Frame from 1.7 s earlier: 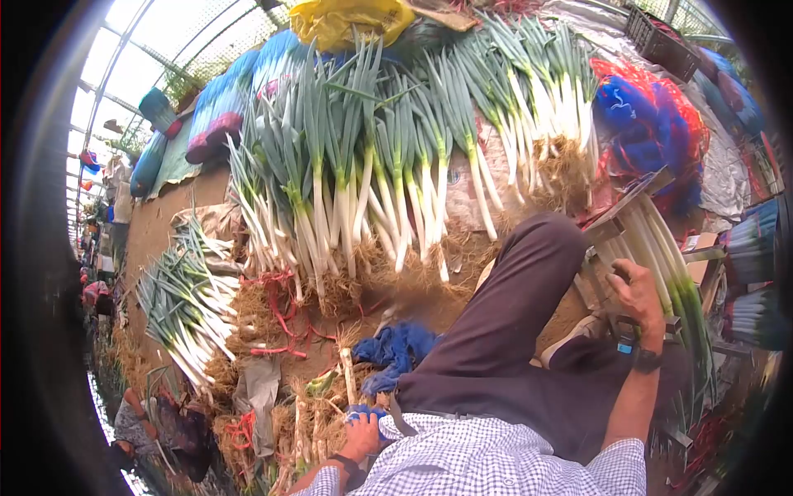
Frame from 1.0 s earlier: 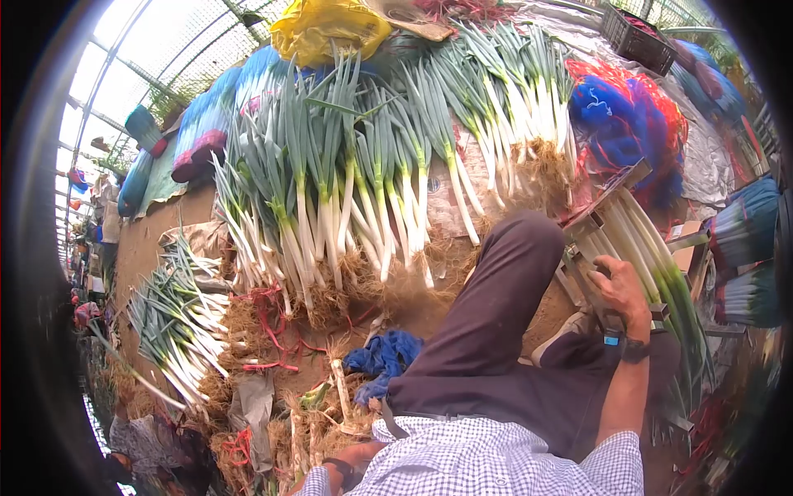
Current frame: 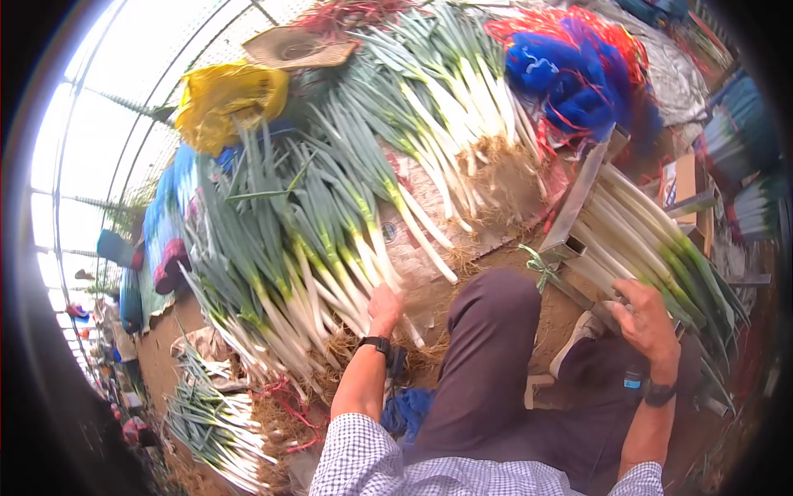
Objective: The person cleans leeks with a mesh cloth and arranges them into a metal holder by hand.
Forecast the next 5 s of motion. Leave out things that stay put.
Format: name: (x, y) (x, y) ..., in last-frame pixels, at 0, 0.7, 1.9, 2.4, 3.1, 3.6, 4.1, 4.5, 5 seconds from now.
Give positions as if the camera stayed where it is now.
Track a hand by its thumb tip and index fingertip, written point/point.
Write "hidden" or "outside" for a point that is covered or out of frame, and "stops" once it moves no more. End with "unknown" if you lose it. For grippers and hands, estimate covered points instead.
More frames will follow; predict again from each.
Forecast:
long thick leek: (373, 236) (299, 298) (555, 413) (742, 376) (696, 316) (680, 295) (666, 299) (663, 300) (692, 297)
left hand: (401, 293)/(388, 292) (306, 363)/(330, 354) (410, 468)/(400, 451) (685, 363)/(704, 341) (647, 263)/(651, 253) (619, 288)/(626, 273) (625, 288)/(642, 261) (623, 290)/(635, 264) (667, 294)/(674, 269)
right hand: (613, 309)/(618, 286) (563, 332)/(561, 313) (701, 294)/(652, 265) unknown

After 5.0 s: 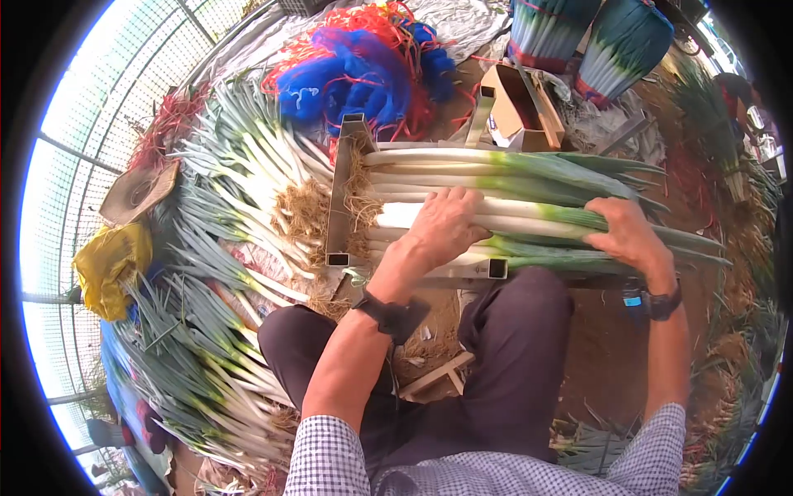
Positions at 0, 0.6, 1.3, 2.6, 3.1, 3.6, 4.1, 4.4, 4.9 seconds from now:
long thick leek: (520, 211) (503, 240) (529, 225) stops
long leek with green leaves: (520, 226) (500, 253) (498, 210) stops
left hand: (479, 232)/(473, 201) (452, 261)/(448, 234) (450, 278)/(459, 250) (446, 248)/(452, 244) (447, 253)/(439, 241) (445, 251)/(443, 244) (435, 270)/(434, 266) (451, 260)/(449, 259) (452, 281)/(446, 269)
right hand: (591, 237)/(591, 209) (554, 259)/(553, 240) (571, 248)/(573, 241) (525, 271)/(527, 270) (524, 270)/(525, 267) (520, 275)/(524, 273) (521, 272)/(524, 273) (533, 276)/(534, 277) (567, 221)/(566, 221)

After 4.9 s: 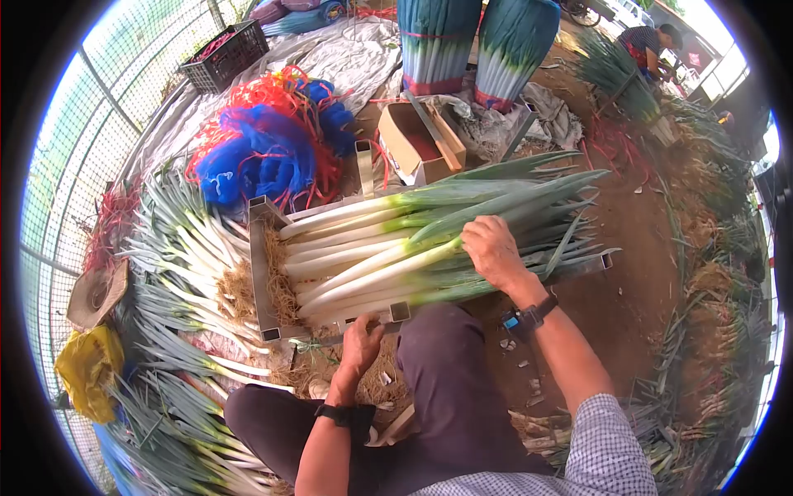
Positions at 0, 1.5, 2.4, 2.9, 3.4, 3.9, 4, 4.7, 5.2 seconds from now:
long thick leek: (440, 252) (444, 280) (434, 296) (433, 297) (436, 295) (419, 297) stops
long leek with green leaves: (406, 247) (406, 247) (406, 247) (406, 247) (413, 251) (410, 286) (411, 286) (409, 280) (397, 279)
left hand: (383, 326)/(375, 317) (336, 294)/(344, 300) (335, 304)/(347, 316) (344, 309)/(347, 311) (342, 310)/(348, 312) (342, 309)/(353, 309) (343, 309)/(353, 309) (366, 285)/(359, 286) (365, 298)/(362, 298)
right hand: (466, 242)/(466, 242) (479, 291)/(468, 259) (480, 298)/(473, 289) (471, 293)/(468, 289) (430, 254)/(429, 241) (435, 287)/(439, 279) (428, 287)/(435, 281) (423, 292)/(427, 291) (420, 288)/(420, 289)

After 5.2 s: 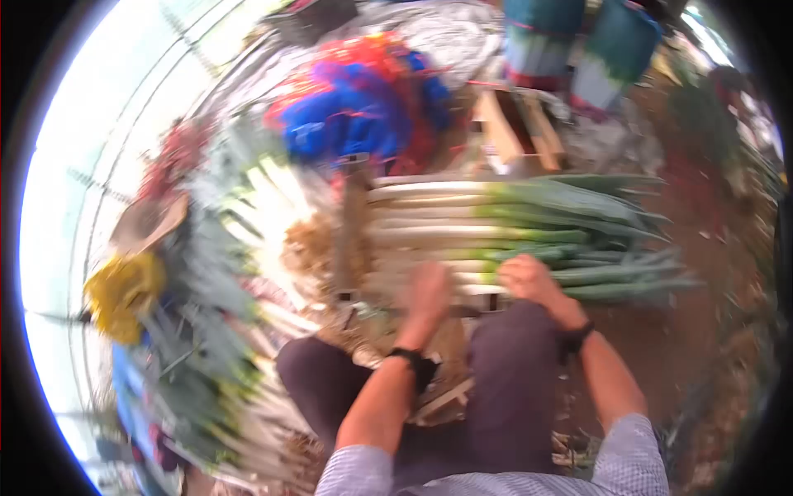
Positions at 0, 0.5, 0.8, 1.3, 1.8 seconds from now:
left hand: (446, 278)/(442, 278) (445, 277)/(444, 272) (304, 392)/(308, 378) (306, 402)/(306, 404) (317, 399)/(310, 406)

